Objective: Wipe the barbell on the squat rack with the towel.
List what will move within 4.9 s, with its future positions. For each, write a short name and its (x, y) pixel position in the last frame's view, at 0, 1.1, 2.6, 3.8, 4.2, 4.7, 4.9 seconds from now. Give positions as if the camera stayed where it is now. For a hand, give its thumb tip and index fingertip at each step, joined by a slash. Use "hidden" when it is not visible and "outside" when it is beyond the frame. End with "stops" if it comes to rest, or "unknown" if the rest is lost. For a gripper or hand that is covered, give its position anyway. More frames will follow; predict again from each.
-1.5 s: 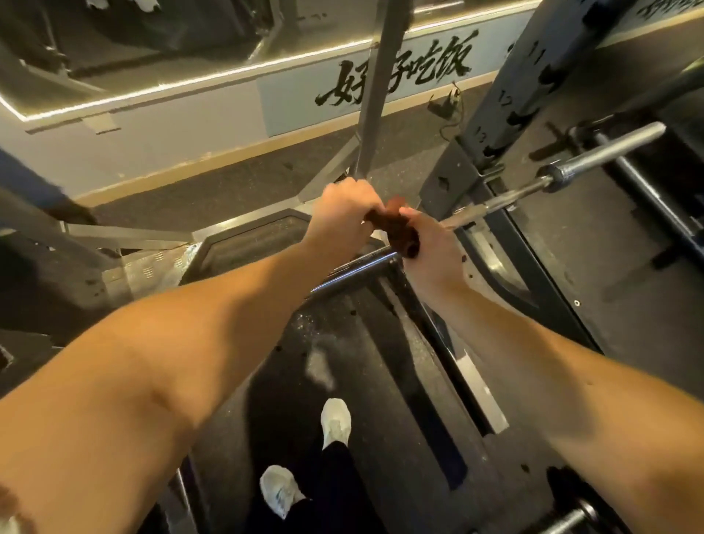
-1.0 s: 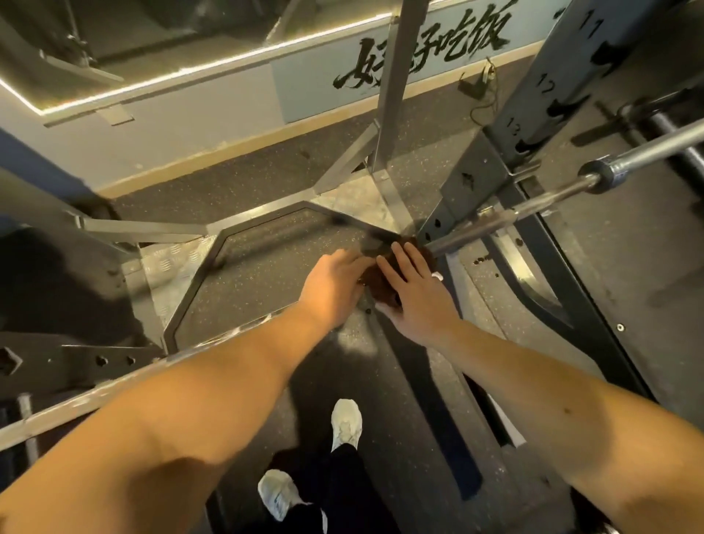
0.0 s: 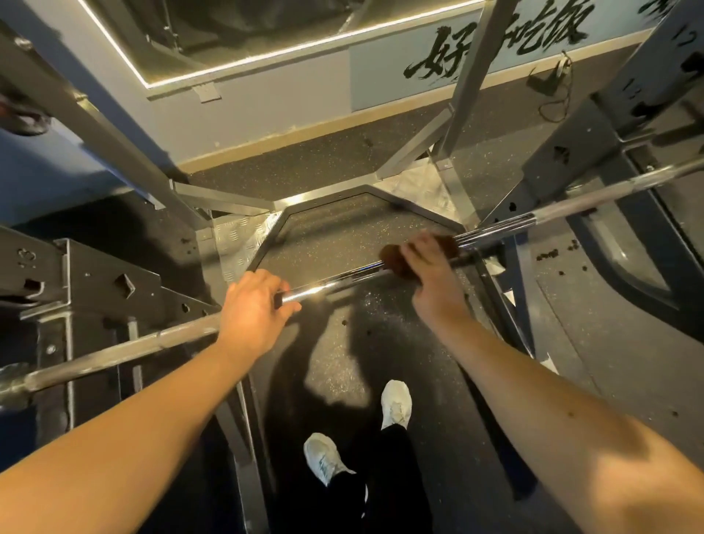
orange-red towel: (418, 253) (368, 268) (375, 260) (413, 246) (327, 274) (337, 269) (330, 265)
steel barbell: (396, 264) (396, 264) (396, 264) (396, 264) (396, 264) (396, 247) (398, 241)
left hand: (295, 306)/(283, 294) (246, 316)/(239, 310) (325, 282)/(324, 280) (335, 286)/(328, 271) (272, 307)/(261, 290) (266, 296)/(257, 293) (265, 284)/(260, 287)
right hand: (417, 284)/(408, 240) (357, 292)/(353, 260) (390, 294)/(372, 243) (393, 278)/(388, 233) (333, 300)/(324, 259) (325, 301)/(321, 261) (315, 290)/(314, 252)

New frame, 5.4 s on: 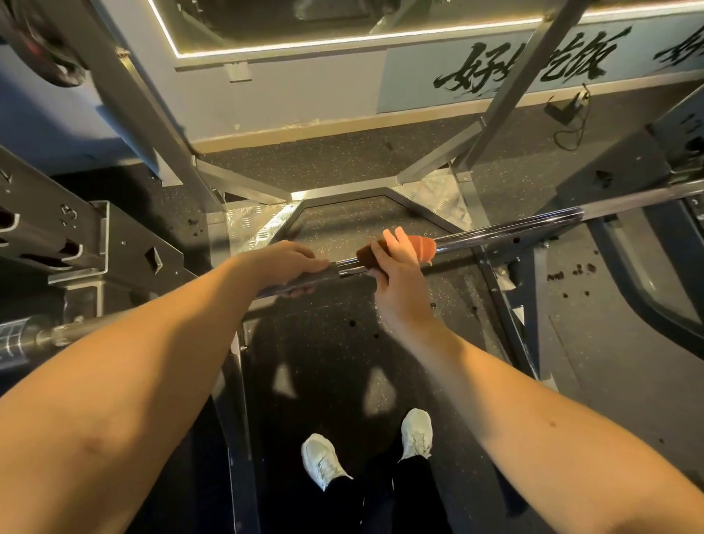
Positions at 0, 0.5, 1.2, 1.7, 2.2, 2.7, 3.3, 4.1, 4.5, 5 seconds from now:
orange-red towel: (396, 252) (362, 265) (446, 258) (435, 266) (401, 270) (402, 250) (381, 246) (414, 229) (404, 234) (543, 212)
steel barbell: (451, 242) (454, 251) (445, 260) (441, 264) (456, 260) (455, 249) (448, 243) (446, 235) (433, 237) (429, 234)
left hand: (326, 263)/(319, 282) (321, 286)/(311, 281) (341, 297)/(336, 290) (348, 302)/(340, 292) (330, 300)/(319, 287) (328, 281)/(316, 270) (331, 255)/(316, 260) (330, 237)/(319, 242) (331, 257)/(322, 251) (332, 258)/(323, 251)
right hand: (376, 271)/(378, 241) (354, 299)/(335, 258) (467, 290)/(449, 243) (425, 303)/(410, 258) (386, 287)/(375, 262) (395, 262)/(391, 234) (367, 273)/(359, 233) (416, 266)/(394, 220) (387, 274)/(378, 220) (499, 248)/(505, 194)

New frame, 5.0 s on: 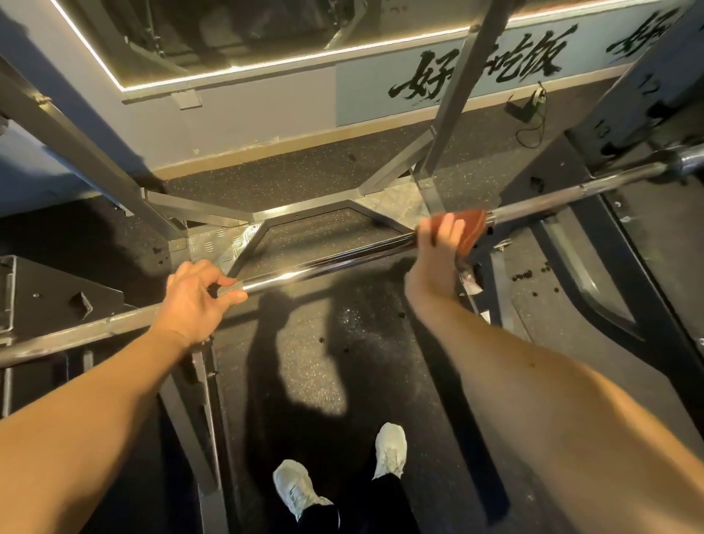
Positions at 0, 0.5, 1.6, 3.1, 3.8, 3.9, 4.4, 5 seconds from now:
orange-red towel: (453, 231) (480, 221) (340, 258) (385, 243) (252, 283) (260, 278) (216, 293) (243, 296)
steel barbell: (368, 252) (374, 251) (355, 254) (378, 248) (381, 246) (382, 246) (357, 255) (342, 273)
left hand: (243, 296)/(233, 290) (244, 294)/(229, 296) (243, 277)/(230, 290) (284, 281)/(264, 278) (169, 317)/(159, 302) (166, 316)/(156, 305) (168, 314)/(160, 304) (161, 329)/(146, 326)
right hand: (418, 269)/(415, 217) (460, 253)/(457, 206) (313, 292)/(314, 247) (372, 274)/(369, 226) (239, 312)/(224, 274) (261, 306)/(239, 271) (213, 317)/(196, 280) (238, 312)/(238, 301)

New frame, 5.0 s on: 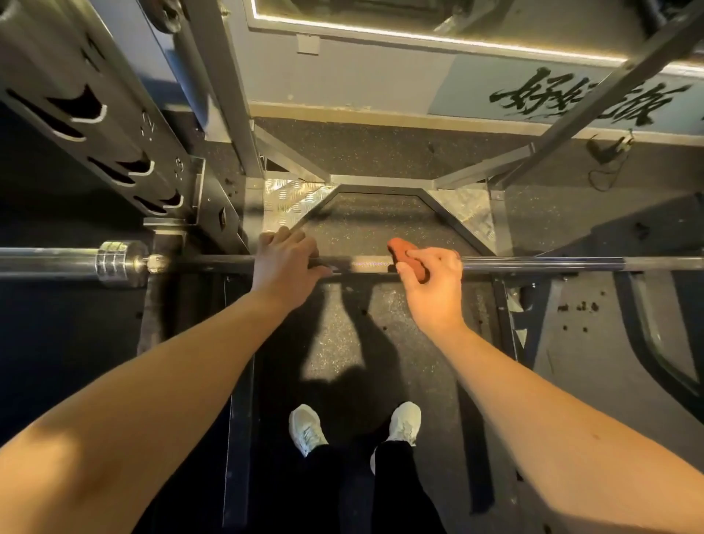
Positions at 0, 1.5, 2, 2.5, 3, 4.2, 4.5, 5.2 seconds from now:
orange-red towel: (412, 258) (334, 248) (332, 252) (331, 245) (340, 249) (350, 256) (369, 254) (420, 268)
steel barbell: (528, 264) (500, 268) (496, 269) (493, 270) (494, 272) (497, 275) (510, 279) (517, 287)
left hand: (331, 265)/(314, 257) (303, 260)/(298, 250) (303, 256)/(299, 245) (285, 260)/(274, 249) (284, 264)/(273, 254) (283, 277)/(272, 268) (283, 274)/(273, 268) (280, 290)/(268, 277)
right hand: (405, 270)/(405, 260) (330, 258)/(327, 256) (337, 263)/(337, 263) (328, 255)/(324, 256) (349, 262)/(346, 263) (341, 273)/(337, 275) (365, 265)/(359, 261) (397, 281)/(398, 269)

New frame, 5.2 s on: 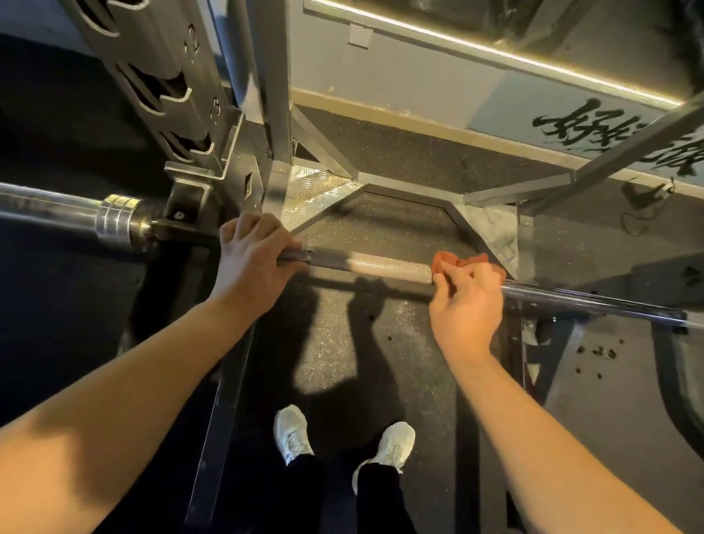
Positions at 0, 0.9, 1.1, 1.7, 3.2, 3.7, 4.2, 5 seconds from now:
orange-red towel: (462, 268) (435, 282) (389, 268) (395, 265) (342, 277) (365, 280) (410, 266) (429, 238)
steel barbell: (583, 303) (588, 320) (571, 313) (571, 314) (558, 331) (563, 333) (544, 306) (570, 276)
left hand: (301, 265)/(291, 248) (297, 278)/(295, 264) (296, 274)/(294, 256) (297, 276)/(295, 258) (290, 299)/(283, 277) (291, 296)/(282, 277) (298, 258)/(284, 246) (293, 208)/(294, 210)
right hand: (433, 278)/(435, 266) (429, 296)/(424, 290) (387, 285)/(381, 283) (380, 288)/(378, 286) (318, 299)/(320, 298) (344, 295)/(335, 286) (369, 290)/(375, 261) (395, 257)/(385, 234)

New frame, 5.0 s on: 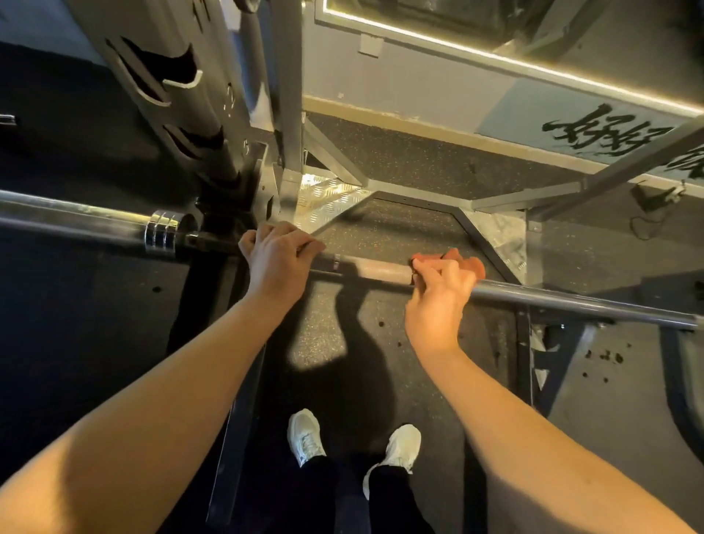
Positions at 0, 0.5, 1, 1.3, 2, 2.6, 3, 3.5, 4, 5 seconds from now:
orange-red towel: (448, 269) (442, 266) (398, 284) (382, 299) (360, 306) (337, 298) (344, 292) (341, 284) (312, 275) (258, 300)
steel barbell: (583, 305) (590, 304) (588, 314) (588, 314) (544, 313) (524, 310) (529, 305) (533, 304) (526, 306) (521, 329)
left hand: (318, 241)/(318, 241) (323, 242)/(316, 235) (391, 281)/(367, 280) (367, 301)/(353, 293) (365, 290)/(359, 283) (367, 288)/(365, 281) (351, 278)/(352, 272) (353, 269)/(354, 262) (326, 262)/(329, 267) (276, 276)/(273, 272)
right hand: (414, 285)/(405, 264) (412, 269)/(411, 254) (399, 308)/(391, 271) (420, 308)/(417, 275) (404, 297)/(399, 284) (404, 300)/(400, 279) (401, 290)/(400, 270) (403, 283)/(401, 263) (401, 287)/(399, 267) (364, 310)/(359, 291)

